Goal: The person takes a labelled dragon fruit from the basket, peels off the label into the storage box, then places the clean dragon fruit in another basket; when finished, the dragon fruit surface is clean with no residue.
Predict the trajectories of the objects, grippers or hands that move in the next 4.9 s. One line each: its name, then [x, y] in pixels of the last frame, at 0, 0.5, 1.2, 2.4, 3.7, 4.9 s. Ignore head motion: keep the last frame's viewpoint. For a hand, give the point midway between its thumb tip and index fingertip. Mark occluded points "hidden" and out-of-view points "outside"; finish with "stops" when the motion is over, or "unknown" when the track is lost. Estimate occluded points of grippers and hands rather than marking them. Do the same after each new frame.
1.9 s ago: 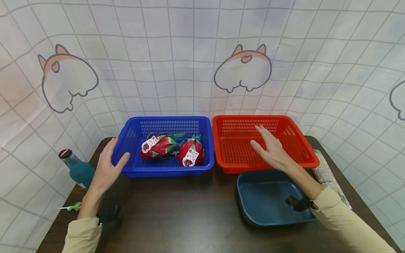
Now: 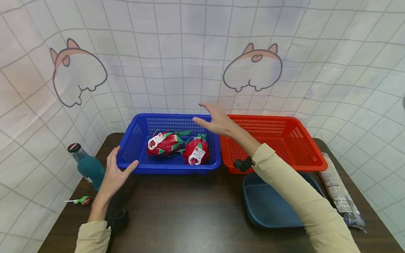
red dragon fruit with green leaves: [166, 144] [166, 144] [166, 144] [166, 144] [165, 146] [153, 136]
white fruit label sticker: [156, 141] [156, 141] [156, 141] [156, 141] [156, 142] [144, 132]
right hand: [197, 112] [176, 111] [163, 120] [159, 132] [159, 136] [151, 126]

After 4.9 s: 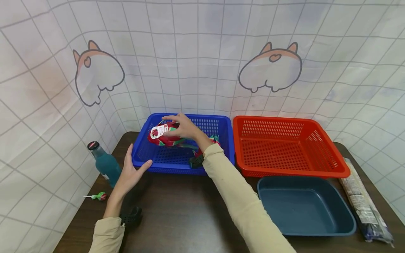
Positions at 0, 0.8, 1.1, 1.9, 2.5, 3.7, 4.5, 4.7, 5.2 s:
red dragon fruit with green leaves: [167, 136] [167, 131] [170, 136] [180, 177] [206, 218] [209, 216] stops
white fruit label sticker: [159, 131] [160, 127] [163, 134] [172, 174] [199, 209] stops
right hand: [165, 126] [167, 120] [169, 126] [180, 164] [206, 195] [207, 199] [209, 201] stops

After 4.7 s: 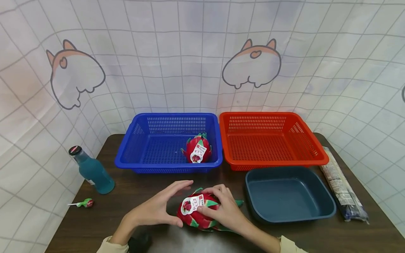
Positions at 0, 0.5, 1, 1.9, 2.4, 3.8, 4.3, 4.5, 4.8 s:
left hand: [189, 197] [191, 201] [196, 203] stops

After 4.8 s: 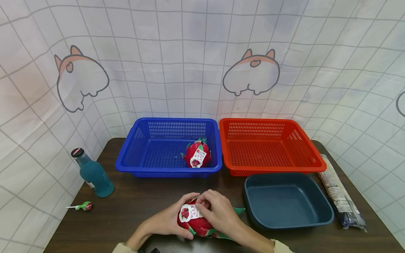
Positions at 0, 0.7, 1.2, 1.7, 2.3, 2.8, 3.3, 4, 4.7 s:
white fruit label sticker: [190, 212] [190, 213] [191, 213] [191, 214] [192, 214] [192, 214] [192, 215] [217, 198] [261, 185]
right hand: [197, 203] [196, 204] [196, 203] [197, 202] [197, 203] [197, 203] [198, 201] [221, 187] [262, 178]

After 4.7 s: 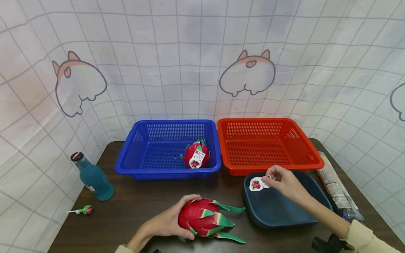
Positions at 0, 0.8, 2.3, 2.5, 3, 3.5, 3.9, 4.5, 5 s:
white fruit label sticker: [260, 183] [260, 190] [262, 197] stops
right hand: [261, 177] [259, 182] [261, 193] stops

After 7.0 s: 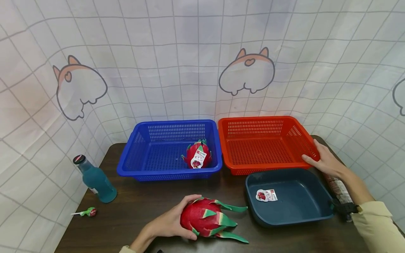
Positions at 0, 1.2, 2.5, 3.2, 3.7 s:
red dragon fruit with green leaves: hidden [203, 223] [206, 191] [232, 163] [248, 148]

